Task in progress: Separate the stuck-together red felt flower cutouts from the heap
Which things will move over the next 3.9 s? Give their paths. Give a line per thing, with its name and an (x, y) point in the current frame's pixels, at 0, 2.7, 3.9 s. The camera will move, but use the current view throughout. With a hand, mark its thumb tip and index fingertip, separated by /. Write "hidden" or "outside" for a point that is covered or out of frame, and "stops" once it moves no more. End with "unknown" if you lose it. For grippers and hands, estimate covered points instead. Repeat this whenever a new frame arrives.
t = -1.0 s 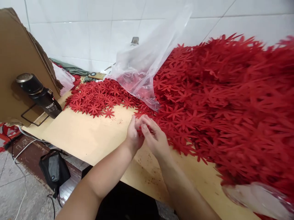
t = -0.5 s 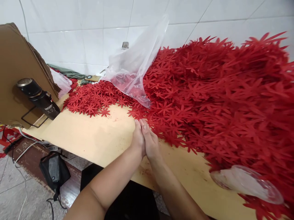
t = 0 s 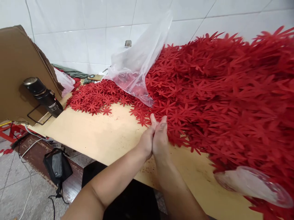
right hand: (162, 123)/(156, 115) (163, 116)/(153, 103) (164, 128)/(152, 107)

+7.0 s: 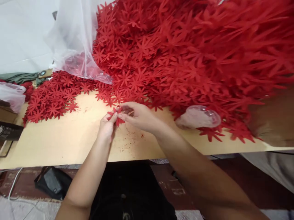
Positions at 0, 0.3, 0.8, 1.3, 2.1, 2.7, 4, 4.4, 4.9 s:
stack of red felt flower cutouts: (117, 117) (115, 115) (115, 106) (112, 105) (105, 108) (110, 110) (107, 109) (110, 109) (109, 107)
red felt flower cutout: hidden hidden hidden hidden (114, 112) hidden (121, 118) stops
left hand: (117, 111)/(117, 110) (110, 110)/(112, 111) (119, 109)/(115, 107) (114, 106)/(112, 105) (105, 103)/(105, 103) (119, 109)/(115, 108) (114, 106)/(110, 110) (119, 109)/(115, 109) (112, 108)/(108, 111)
right hand: (118, 115)/(118, 110) (112, 113)/(113, 111) (112, 106)/(118, 106) (110, 103)/(113, 108) (111, 108)/(117, 108) (113, 102)/(120, 108) (113, 104)/(117, 108) (114, 101)/(116, 108) (115, 103)/(117, 106)

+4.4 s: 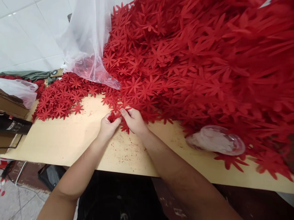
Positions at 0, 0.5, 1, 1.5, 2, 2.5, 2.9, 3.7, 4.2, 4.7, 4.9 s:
stack of red felt flower cutouts: (115, 116) (114, 114) (108, 115) (111, 116) (113, 115) (113, 115) (117, 114) (111, 113) (118, 116) (113, 112) (114, 112)
left hand: (124, 118)/(120, 116) (117, 114)/(112, 117) (111, 112)/(108, 114) (107, 109)/(110, 111) (117, 114)/(114, 116) (119, 114)/(117, 118) (116, 112)/(118, 113) (112, 111)/(110, 113) (121, 117)/(119, 116) (113, 113)/(111, 111) (116, 114)/(113, 113)
right hand: (119, 108)/(121, 115) (120, 111)/(122, 113) (127, 108)/(132, 103) (131, 106)/(141, 92) (113, 119)/(120, 98) (111, 117)/(113, 114) (125, 106)/(129, 108) (122, 109)/(128, 115) (119, 111)/(126, 112) (134, 101)/(138, 98) (129, 105)/(129, 99)

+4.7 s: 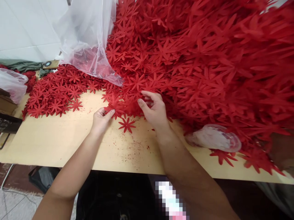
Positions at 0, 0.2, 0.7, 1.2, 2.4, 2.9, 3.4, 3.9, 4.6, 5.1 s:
stack of red felt flower cutouts: (116, 109) (117, 109) (121, 112) (115, 112) (118, 111) (120, 112) (121, 110) (120, 112) (125, 110) (114, 108)
left hand: (117, 110)/(113, 108) (120, 111)/(116, 110) (123, 116)/(120, 116) (120, 113)/(114, 109) (118, 111)/(116, 114) (121, 111)/(118, 114) (122, 112)/(117, 116) (117, 111)/(115, 112) (125, 114)/(122, 107) (108, 105)/(109, 108)
right hand: (138, 99)/(141, 95) (134, 102)/(133, 96) (120, 113)/(126, 110) (133, 104)/(137, 95) (127, 105)/(136, 113) (125, 111)/(124, 107) (133, 103)/(136, 102) (137, 100)/(141, 105) (122, 111)/(124, 109) (121, 113)/(126, 113)

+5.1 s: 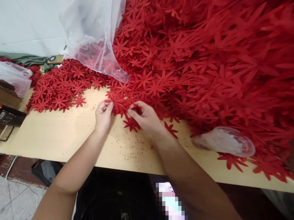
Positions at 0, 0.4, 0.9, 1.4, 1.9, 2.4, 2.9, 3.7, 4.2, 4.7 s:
stack of red felt flower cutouts: (118, 105) (116, 106) (117, 105) (121, 107) (120, 112) (130, 106) (132, 103) (127, 106) (127, 108) (130, 105)
left hand: (113, 102)/(113, 105) (114, 103)/(111, 104) (113, 100)/(112, 107) (120, 107)/(117, 106) (114, 108)/(114, 110) (132, 103)/(128, 102) (136, 107)/(131, 104) (127, 100)/(125, 100) (131, 103)/(126, 103) (129, 104)/(126, 100)
right hand: (126, 111)/(130, 111) (121, 115)/(125, 100) (129, 106)/(134, 106) (140, 100)/(148, 113) (136, 102)/(141, 112) (128, 109)/(129, 106) (133, 104)/(137, 100) (146, 97)/(149, 93) (126, 110)/(126, 108) unknown

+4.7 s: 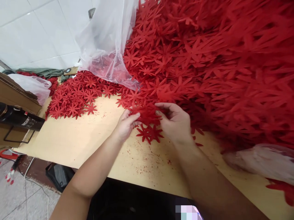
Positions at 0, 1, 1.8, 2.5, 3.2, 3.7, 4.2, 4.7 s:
left hand: (141, 113)/(138, 109) (136, 111)/(134, 103) (141, 113)/(142, 112) (134, 116)/(136, 112) (146, 118)/(141, 115) (141, 112)/(134, 121) (141, 114)/(137, 119) (140, 114)/(135, 117)

